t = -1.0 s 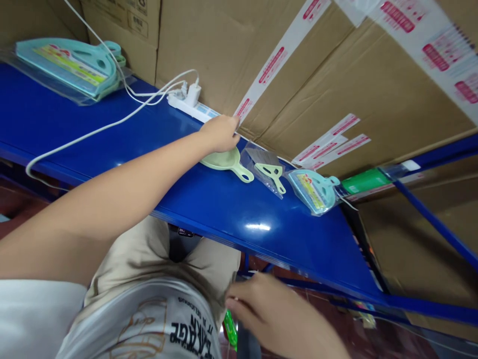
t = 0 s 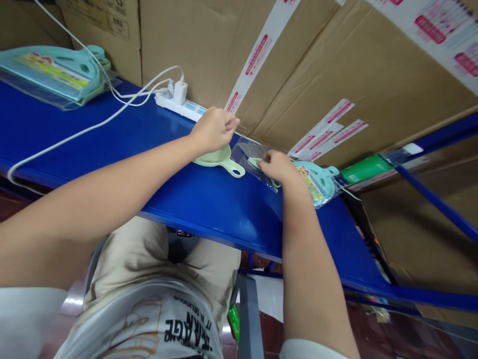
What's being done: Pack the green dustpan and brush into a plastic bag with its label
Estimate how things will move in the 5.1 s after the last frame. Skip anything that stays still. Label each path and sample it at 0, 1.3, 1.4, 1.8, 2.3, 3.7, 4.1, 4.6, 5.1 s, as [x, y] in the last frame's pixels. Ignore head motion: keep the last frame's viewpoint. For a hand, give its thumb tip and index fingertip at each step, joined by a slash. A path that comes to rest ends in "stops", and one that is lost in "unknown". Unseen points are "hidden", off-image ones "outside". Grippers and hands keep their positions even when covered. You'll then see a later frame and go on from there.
green dustpan: [217, 158] [217, 158] [217, 158] [217, 158] [217, 158] [212, 160] [213, 161] [220, 156] [243, 128]
green hand brush: [258, 161] [257, 158] [258, 154] [261, 135] [238, 135] [219, 157] [219, 158] [219, 154] [240, 131]
left hand: [237, 123]/[222, 130] [232, 135]/[232, 147] [232, 137]/[232, 148] [233, 137]/[233, 145] [239, 112]/[245, 122] [221, 156]/[223, 161] [223, 160]/[222, 166] [233, 152]/[229, 157] [238, 109]/[238, 121]
right hand: [258, 164]/[257, 162] [258, 168]/[255, 167] [258, 166]/[256, 164] [256, 154]/[254, 149] [226, 154]/[223, 149] [224, 169]/[232, 174] [223, 163]/[232, 170] [228, 158]/[241, 163] [258, 141]/[269, 146]

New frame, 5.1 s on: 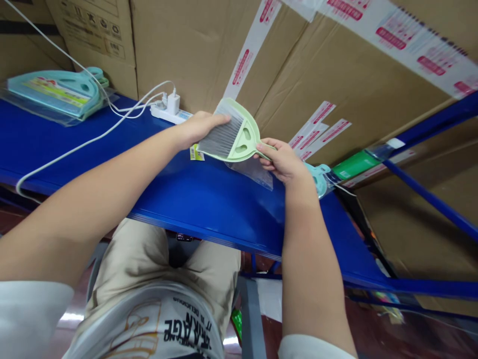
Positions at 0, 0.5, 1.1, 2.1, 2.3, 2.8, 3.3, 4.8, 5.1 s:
green dustpan: [233, 134] [229, 125] [219, 135] [230, 123] [232, 127] [233, 124] [230, 124] [237, 134] [243, 146]
green hand brush: [231, 137] [229, 126] [217, 135] [229, 124] [230, 127] [231, 124] [228, 124] [237, 135] [244, 147]
clear plastic bag: [255, 171] [255, 171] [254, 165] [254, 144] [255, 145] [258, 140] [256, 140] [231, 135] [236, 146]
left hand: [227, 117]/[228, 128] [218, 118]/[220, 121] [212, 128]/[213, 129] [215, 109]/[222, 111] [215, 112]/[222, 115] [215, 112]/[219, 118] [213, 112]/[216, 121] [209, 115]/[199, 114] [211, 118]/[202, 116]
right hand: [247, 145]/[258, 149] [259, 139]/[263, 142] [261, 157]/[264, 157] [267, 141]/[276, 125] [267, 140]/[277, 125] [275, 136]/[284, 131] [265, 134]/[271, 140] [265, 144]/[271, 144] [272, 149]/[278, 147]

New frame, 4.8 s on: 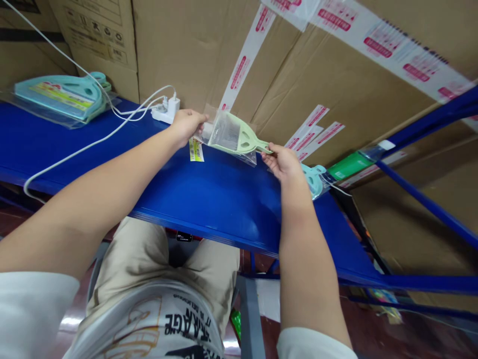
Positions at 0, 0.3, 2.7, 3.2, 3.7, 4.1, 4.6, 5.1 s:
green dustpan: [235, 136] [242, 147] [238, 160] stops
green hand brush: [236, 137] [242, 148] [232, 160] stops
clear plastic bag: [230, 137] [234, 147] [237, 161] [237, 161] [237, 161] [229, 160] [228, 160] [238, 162]
left hand: [209, 118]/[199, 117] [210, 120]/[202, 119] [211, 164]/[205, 145] [211, 163]/[206, 144] [208, 162]/[205, 145] [208, 158]/[202, 140] [206, 160]/[204, 141] [207, 163]/[205, 144]

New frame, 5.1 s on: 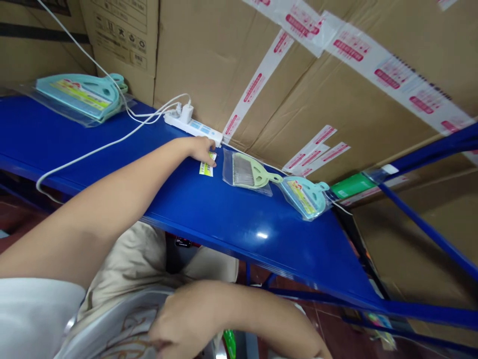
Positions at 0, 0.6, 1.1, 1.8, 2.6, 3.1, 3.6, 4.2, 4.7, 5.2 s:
clear plastic bag: [245, 172] [239, 169] [239, 172] [239, 170] [245, 173] [245, 173] [245, 173] [236, 172] [235, 169] [236, 168]
yellow paper label: [207, 166] [211, 159] [231, 173] [222, 176] [226, 182] [225, 181] [225, 181] [221, 176] [220, 174] [220, 171]
left hand: [215, 170]/[213, 151] [214, 161]/[225, 155] [232, 165]/[235, 166] [225, 172]/[229, 173] [228, 179]/[230, 178] [228, 179]/[230, 177] [227, 179]/[230, 177] [226, 168]/[229, 170] [221, 165]/[228, 164] [221, 162]/[230, 160]
right hand: outside/[176, 354] [242, 162]/[247, 167] [243, 167]/[243, 170] [243, 168]/[243, 172] [143, 300]/[165, 285] unknown

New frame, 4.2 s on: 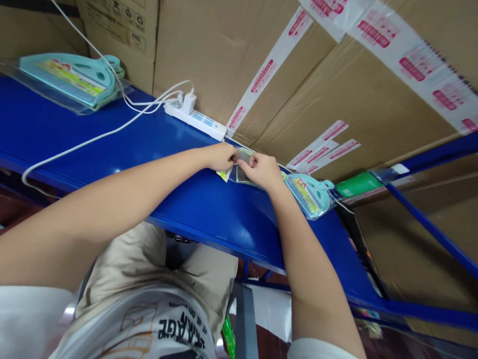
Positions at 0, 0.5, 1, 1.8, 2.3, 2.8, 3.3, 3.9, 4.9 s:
green hand brush: [244, 168] [244, 168] [244, 168] [244, 168] [244, 168] [257, 173] stops
yellow paper label: [225, 173] [224, 170] [223, 167] [218, 165] [228, 170] [231, 168] [232, 163] [235, 166] [240, 164]
left hand: [230, 164]/[233, 167] [225, 161]/[232, 160] [225, 158]/[235, 156] [226, 158]/[232, 156] [230, 162]/[239, 156] [228, 163]/[235, 145] stops
right hand: [239, 164]/[246, 171] [240, 173]/[241, 164] [242, 168]/[240, 161] [245, 164]/[242, 158] [242, 163]/[241, 158] [279, 162]/[275, 162] [265, 164]/[260, 175] [263, 165]/[260, 174] [260, 165]/[259, 173]

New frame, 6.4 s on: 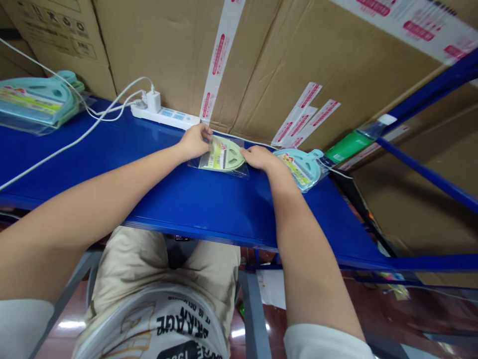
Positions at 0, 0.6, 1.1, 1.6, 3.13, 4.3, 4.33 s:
green dustpan: [226, 156] [227, 156] [226, 156] [225, 157] [224, 155] [287, 167] [289, 168]
green hand brush: [228, 157] [228, 157] [227, 157] [227, 158] [226, 156] [289, 168] [291, 169]
clear plastic bag: [221, 157] [222, 157] [221, 157] [221, 158] [218, 155] [280, 170] [282, 171]
yellow paper label: [218, 156] [218, 157] [218, 157] [219, 158] [216, 156] [281, 171] [283, 172]
left hand: [211, 151]/[210, 137] [212, 151]/[213, 140] [214, 149]/[214, 140] [213, 151]/[215, 143] [196, 153]/[202, 146] [196, 152]/[201, 152] [197, 152]/[201, 152]
right hand: [237, 150]/[240, 161] [237, 151]/[239, 161] [238, 150]/[241, 159] [236, 151]/[239, 160] [248, 158]/[250, 161] [305, 157]/[305, 151] [309, 157]/[308, 151]

